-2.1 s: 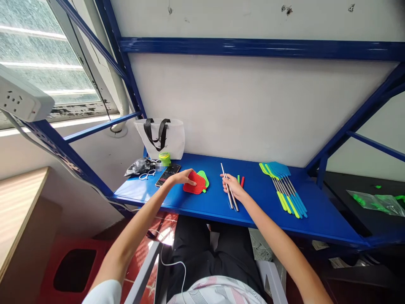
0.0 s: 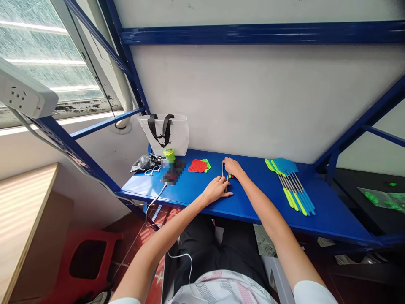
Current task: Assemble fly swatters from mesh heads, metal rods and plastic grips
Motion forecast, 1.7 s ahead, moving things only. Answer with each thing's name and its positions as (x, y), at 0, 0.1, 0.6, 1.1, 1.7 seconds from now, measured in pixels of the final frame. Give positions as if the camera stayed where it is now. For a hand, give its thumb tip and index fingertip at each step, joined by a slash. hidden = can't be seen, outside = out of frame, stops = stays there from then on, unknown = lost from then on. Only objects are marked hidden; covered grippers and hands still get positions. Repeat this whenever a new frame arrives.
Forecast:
pair of metal rods: (224, 173) (224, 174) (225, 170) (225, 165) (224, 165)
yellow-green fly swatter: (279, 180) (279, 180) (279, 180) (280, 179) (263, 181)
left hand: (234, 194)/(229, 184) (234, 193)/(229, 184) (234, 187)/(229, 178) (234, 177)/(229, 171) (232, 172)/(228, 171)
right hand: (226, 163)/(222, 164) (226, 165)/(223, 167) (251, 167)/(249, 161) (279, 182)/(283, 182) (260, 180)/(263, 179)

